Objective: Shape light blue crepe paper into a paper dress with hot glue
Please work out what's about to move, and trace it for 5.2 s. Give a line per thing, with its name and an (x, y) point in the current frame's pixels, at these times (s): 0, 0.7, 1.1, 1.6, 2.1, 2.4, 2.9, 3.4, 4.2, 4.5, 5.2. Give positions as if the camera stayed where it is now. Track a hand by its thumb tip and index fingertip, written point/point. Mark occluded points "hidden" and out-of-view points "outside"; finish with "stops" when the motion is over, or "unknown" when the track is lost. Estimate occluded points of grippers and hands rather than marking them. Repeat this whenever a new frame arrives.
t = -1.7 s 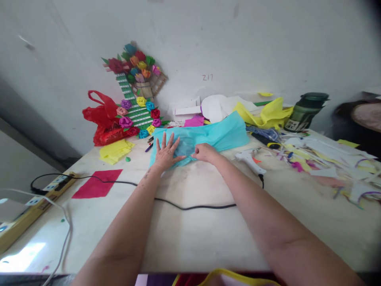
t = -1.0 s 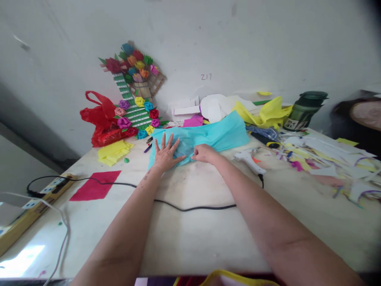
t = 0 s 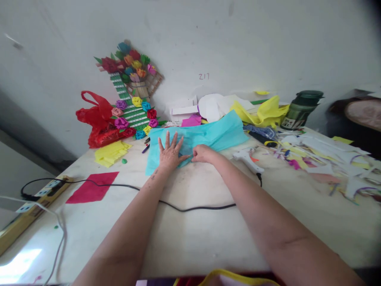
left hand: (189, 154)/(184, 138) (179, 152)/(169, 135) (181, 158)/(172, 138) (177, 163)/(171, 140) (174, 161)/(164, 138) (174, 161)/(163, 138) (175, 160)/(163, 137) (178, 162)/(166, 138) (173, 160)/(164, 139) stops
right hand: (193, 161)/(194, 159) (190, 155)/(192, 155) (187, 157)/(190, 157) (187, 159)/(191, 158) (188, 159)/(191, 159) (187, 159)/(191, 159) (186, 158)/(191, 158) (180, 155)/(183, 140) (178, 159)/(180, 143) stops

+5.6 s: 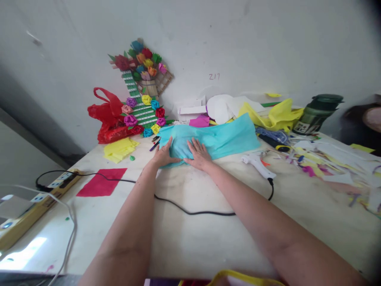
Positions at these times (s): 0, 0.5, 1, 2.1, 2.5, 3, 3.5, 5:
left hand: (181, 160)/(171, 137) (181, 160)/(170, 137) (186, 158)/(175, 135) (196, 154)/(191, 135) (203, 159)/(206, 152) (203, 160)/(204, 153) (206, 160)/(207, 149) (185, 147)/(182, 137)
right hand: (184, 159)/(188, 141) (188, 156)/(191, 141) (192, 155)/(193, 141) (206, 149)/(202, 136) (208, 147)/(208, 136) (209, 146)/(209, 134) (210, 145)/(213, 131) (205, 150)/(202, 143)

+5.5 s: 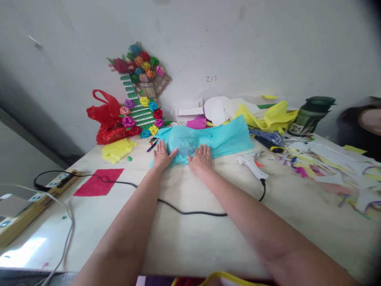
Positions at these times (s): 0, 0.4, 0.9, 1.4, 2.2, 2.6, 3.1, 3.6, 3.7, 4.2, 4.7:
left hand: (176, 150)/(162, 140) (179, 159)/(165, 140) (178, 160)/(166, 141) (179, 160)/(168, 140) (181, 157)/(180, 143) (181, 158)/(179, 142) (179, 158)/(173, 140) (172, 155)/(165, 141) (171, 154)/(164, 141) (169, 153)/(165, 144) (167, 154)/(169, 147)
right hand: (189, 156)/(198, 149) (188, 155)/(198, 145) (183, 158)/(183, 142) (185, 157)/(184, 144) (186, 155)/(182, 144) (185, 156)/(181, 144) (185, 158)/(180, 145) (182, 164)/(178, 160) (182, 164)/(177, 161) (180, 166)/(174, 161) (176, 167)/(171, 160)

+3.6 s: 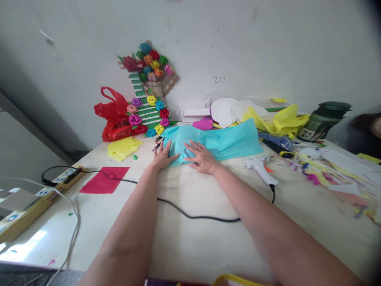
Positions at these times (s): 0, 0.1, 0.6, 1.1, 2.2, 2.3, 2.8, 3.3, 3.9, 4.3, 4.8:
left hand: (178, 155)/(171, 141) (177, 155)/(170, 141) (175, 153)/(172, 144) (173, 154)/(175, 147) (171, 154)/(176, 149) (172, 155)/(177, 149) (179, 157)/(171, 142) (180, 158)/(169, 141) stops
right hand: (189, 165)/(185, 161) (189, 165)/(184, 161) (186, 167)/(181, 161) (183, 168)/(178, 160) (182, 166)/(177, 160) (182, 166)/(178, 160) (188, 162)/(183, 155) (190, 164)/(183, 160) (188, 165)/(182, 158) (185, 167)/(182, 162) (191, 160)/(187, 155)

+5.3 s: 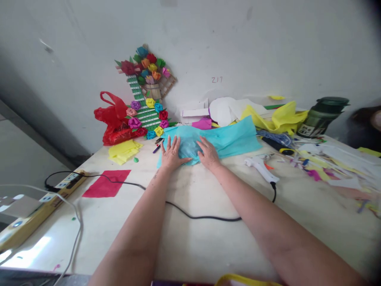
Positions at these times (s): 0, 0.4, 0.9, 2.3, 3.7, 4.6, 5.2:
right hand: (199, 152)/(195, 142) (203, 150)/(200, 139) (204, 150)/(201, 139) (204, 151)/(200, 140) (208, 149)/(204, 138) stops

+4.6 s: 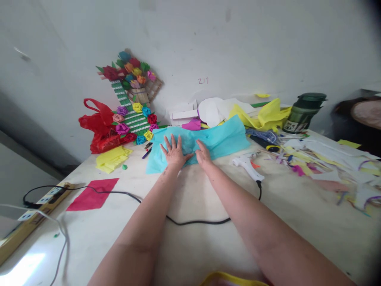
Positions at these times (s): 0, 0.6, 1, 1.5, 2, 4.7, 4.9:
left hand: (191, 152)/(179, 136) (191, 150)/(180, 137) (192, 150)/(182, 136) (191, 165)/(193, 151) (192, 165)/(194, 155) (152, 150)/(150, 155) (154, 152)/(152, 155)

